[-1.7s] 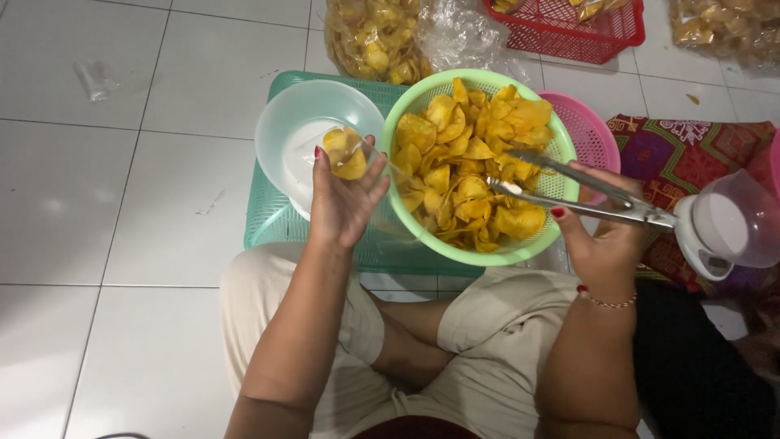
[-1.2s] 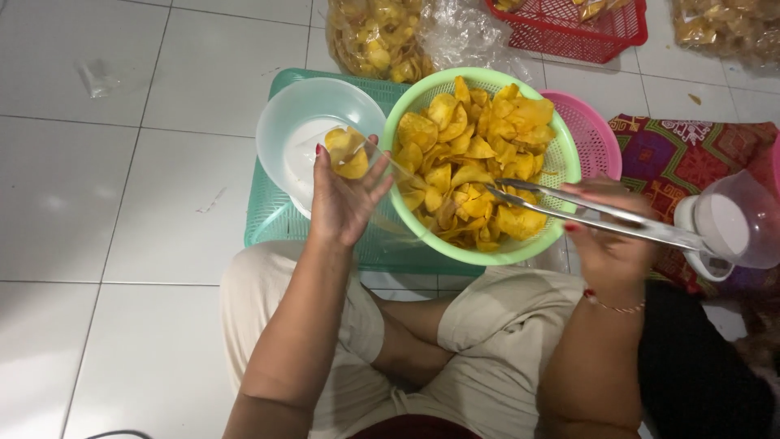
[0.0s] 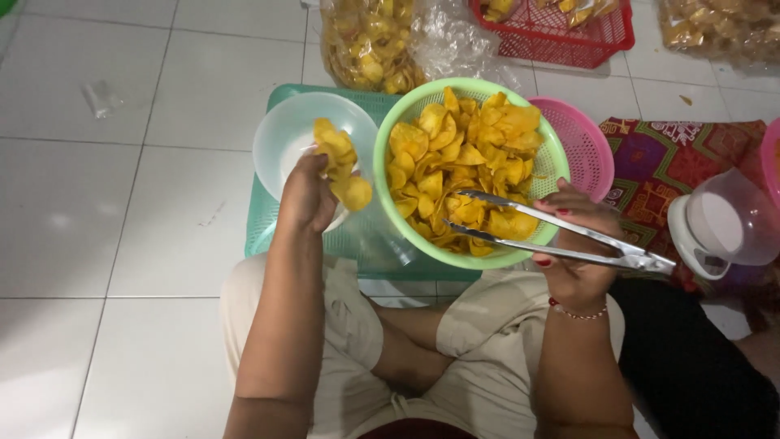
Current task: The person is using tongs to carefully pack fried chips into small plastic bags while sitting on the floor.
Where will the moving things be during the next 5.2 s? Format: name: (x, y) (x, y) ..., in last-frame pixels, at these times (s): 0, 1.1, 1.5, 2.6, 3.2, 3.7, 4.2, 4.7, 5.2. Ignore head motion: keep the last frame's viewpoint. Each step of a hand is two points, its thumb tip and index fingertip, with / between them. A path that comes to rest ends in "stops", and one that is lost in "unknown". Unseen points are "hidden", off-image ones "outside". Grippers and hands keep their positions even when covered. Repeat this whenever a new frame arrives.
metal tongs: (561, 237) (402, 257) (563, 174) (660, 240) (642, 274) (633, 274) (525, 281) (517, 273) (534, 264)
small clear plastic bag: (351, 183) (339, 191) (404, 91) hidden hidden hidden hidden hidden hidden
teal plastic tray: (360, 213) (360, 213) (360, 213) (360, 213) (360, 213) (360, 213) (369, 212) (362, 201) (368, 195)
green colander of chips: (470, 173) (470, 173) (470, 173) (470, 173) (470, 173) (470, 173) (450, 193) (445, 182) (457, 178)
translucent scale bowl: (316, 155) (316, 155) (316, 155) (316, 155) (316, 155) (316, 155) (311, 182) (302, 158) (315, 158)
white kitchen scale: (310, 177) (310, 177) (310, 177) (310, 177) (310, 177) (310, 177) (313, 207) (306, 185) (322, 183)
left hand: (322, 157)/(326, 138) (257, 170)/(226, 140) (244, 175)/(211, 144) (294, 222)/(280, 190) unknown
right hand: (531, 256)/(562, 219) (391, 288)/(390, 245) (515, 164)/(570, 132) (655, 249)/(670, 230) (658, 273)/(661, 253) (656, 268)/(655, 245) (533, 219)/(517, 223) (534, 216)/(512, 217) (533, 220)/(529, 205)

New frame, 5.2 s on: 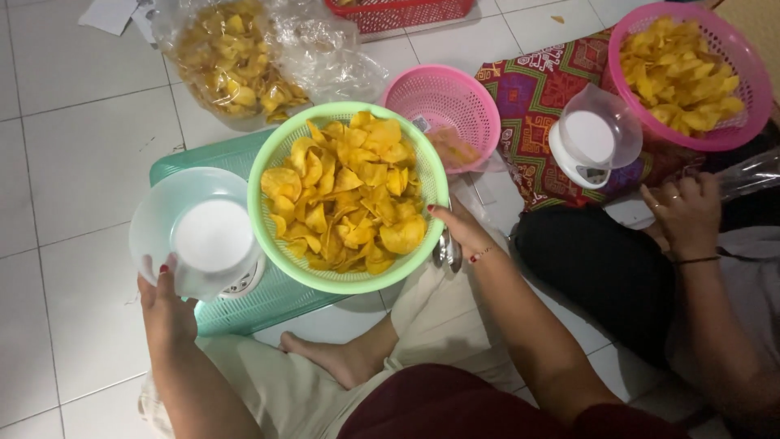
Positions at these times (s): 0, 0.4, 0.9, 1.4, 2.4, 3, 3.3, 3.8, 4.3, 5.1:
metal tongs: (447, 250) (501, 217) (480, 199) (488, 202) (446, 308) (406, 278) (387, 295) (423, 255) (392, 291) (414, 254)
small clear plastic bag: hidden hidden (463, 207) (468, 205) (403, 297) (349, 297) (352, 298) (356, 274) (370, 310) (357, 273)
left hand: (165, 273)/(150, 255) (164, 275)/(143, 266) (149, 318)/(113, 304) (175, 287)/(153, 275) (369, 310)/(410, 311) (319, 313)/(322, 310) (340, 328)/(345, 316) (339, 291)/(337, 297) (366, 330)/(366, 326) (325, 311)/(313, 292)
right hand: (434, 212)/(430, 192) (485, 215)/(479, 211) (479, 222)/(489, 212) (493, 217)/(495, 209) (440, 324)/(424, 317) (385, 331)/(369, 267) (369, 312)/(373, 305) (398, 268)/(391, 258) (387, 312)/(374, 301) (401, 277)/(402, 266)

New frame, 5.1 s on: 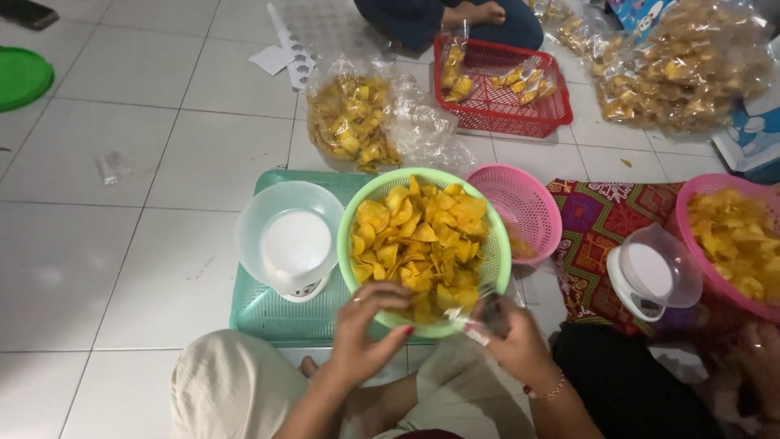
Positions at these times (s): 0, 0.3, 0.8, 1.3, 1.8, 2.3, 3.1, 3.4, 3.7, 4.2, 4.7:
metal tongs: (487, 313) (513, 307) (472, 329) (453, 331) (438, 324) (454, 328) (454, 329) (450, 323) (454, 321) (450, 323) (446, 325)
small clear plastic bag: (436, 311) (413, 281) (420, 293) (404, 301) (394, 315) (387, 314) (376, 317) (376, 315) (370, 313) (373, 316) (373, 304)
left hand: (414, 329)/(409, 308) (431, 350)/(431, 282) (398, 311)/(386, 251) (420, 321)/(389, 265) (393, 315)/(383, 263) (384, 323)/(375, 268) (383, 330)/(372, 275) (380, 329)/(371, 273) (382, 326)/(365, 273) (383, 321)/(366, 270) (381, 318)/(364, 270)
right hand: (468, 331)/(473, 321) (480, 325)/(486, 311) (438, 334)/(462, 304) (435, 330)/(443, 311) (417, 343)/(434, 304) (430, 331)/(432, 312) (428, 336)/(433, 313) (422, 334)/(429, 310) (423, 335)/(430, 311) (420, 336)/(427, 314) (419, 338)/(424, 316)

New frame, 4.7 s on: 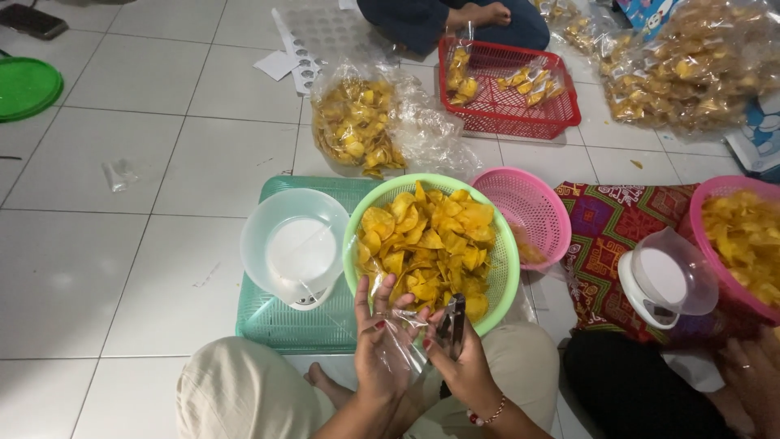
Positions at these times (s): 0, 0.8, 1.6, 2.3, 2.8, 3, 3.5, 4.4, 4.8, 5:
metal tongs: (451, 332) (454, 343) (465, 340) (565, 384) (602, 367) (512, 278) (478, 291) (500, 232) (505, 248) (504, 238)
small clear plastic bag: (375, 311) (376, 298) (373, 301) (352, 289) (334, 286) (317, 284) (305, 284) (320, 288) stops
left hand: (384, 326)/(367, 275) (374, 319)/(358, 272) (360, 313)/(351, 268) (341, 303)/(334, 261) (330, 306)/(323, 262) (313, 302)/(304, 257) (302, 301)/(297, 256) (307, 295)/(313, 259) stops
right hand: (423, 345)/(428, 323) (430, 343)/(427, 341) (443, 337)/(440, 343) (554, 371)/(562, 359) (630, 321)/(607, 288) (500, 302)/(497, 253) (458, 311)/(471, 252) (462, 245)/(467, 218) (487, 259)/(502, 219) (485, 253)/(493, 221)

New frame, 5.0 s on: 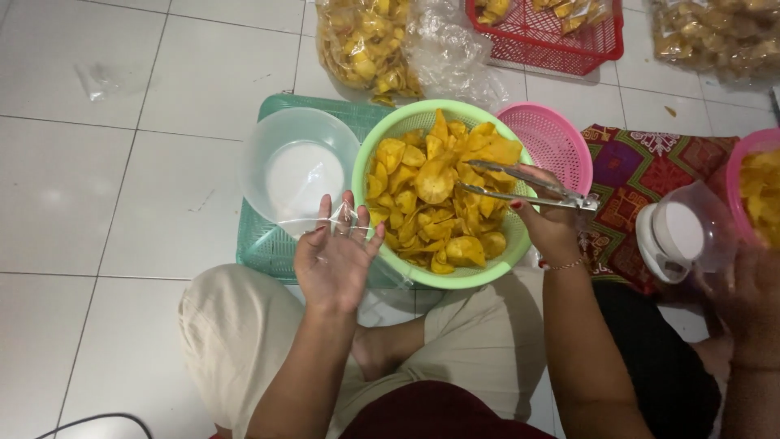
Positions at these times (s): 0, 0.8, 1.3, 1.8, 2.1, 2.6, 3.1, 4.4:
metal tongs: (530, 187) (509, 176) (584, 235) (522, 347) (493, 339) (446, 325) (438, 316) (518, 275)
small clear plastic bag: (331, 226) (337, 229) (336, 227) (344, 225) (345, 229) (364, 241) (377, 240) (408, 227)
yellow fried chip: hidden (437, 199) (451, 217) (401, 292) (387, 273) (369, 246) (372, 223) (385, 206)
left hand: (319, 231)/(325, 196) (329, 232)/(335, 199) (324, 227)/(330, 201) (333, 224)/(343, 206) (336, 227)/(346, 201) (358, 234)/(362, 204) (361, 229)/(387, 204) (353, 221)/(373, 216)
right hand: (508, 201)/(521, 167) (493, 184)/(496, 156) (560, 245)/(557, 224) (493, 367)/(481, 343) (461, 352)/(455, 331) (420, 331)/(420, 311) (418, 319)/(421, 303) (478, 276)/(491, 252)

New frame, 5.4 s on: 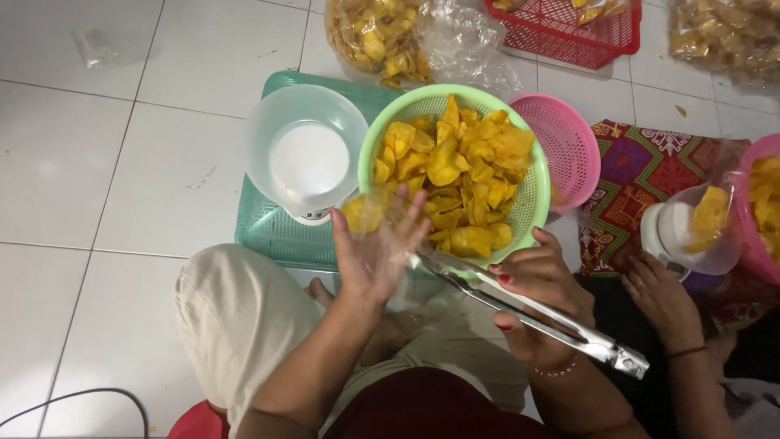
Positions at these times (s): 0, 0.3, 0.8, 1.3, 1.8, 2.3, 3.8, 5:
metal tongs: (530, 311) (566, 317) (526, 173) (546, 165) (598, 352) (511, 364) (541, 364) (585, 317)
small clear plastic bag: (384, 238) (365, 242) (358, 238) (355, 239) (368, 246) (366, 251) (365, 240) (387, 219)
yellow fried chip: (362, 213) (342, 207) (337, 213) (334, 216) (341, 217) (342, 219) (324, 209) (355, 180)
yellow fried chip: (446, 162) (446, 162) (446, 162) (446, 177) (454, 286) (416, 285) (394, 254) (376, 216)
left hand: (333, 209)/(381, 182) (323, 196)/(330, 179) (312, 198)/(329, 189) (311, 201)/(334, 194) (321, 206)/(358, 189) (321, 207)/(357, 189) (299, 203)/(331, 189) (358, 202)/(373, 182)
right hand: (493, 313)/(501, 286) (527, 345)/(554, 289) (497, 186)/(521, 147) (521, 169)/(527, 155) (598, 384)/(636, 359) (506, 391)/(525, 380) (505, 410)/(530, 339) (555, 348)/(588, 292)

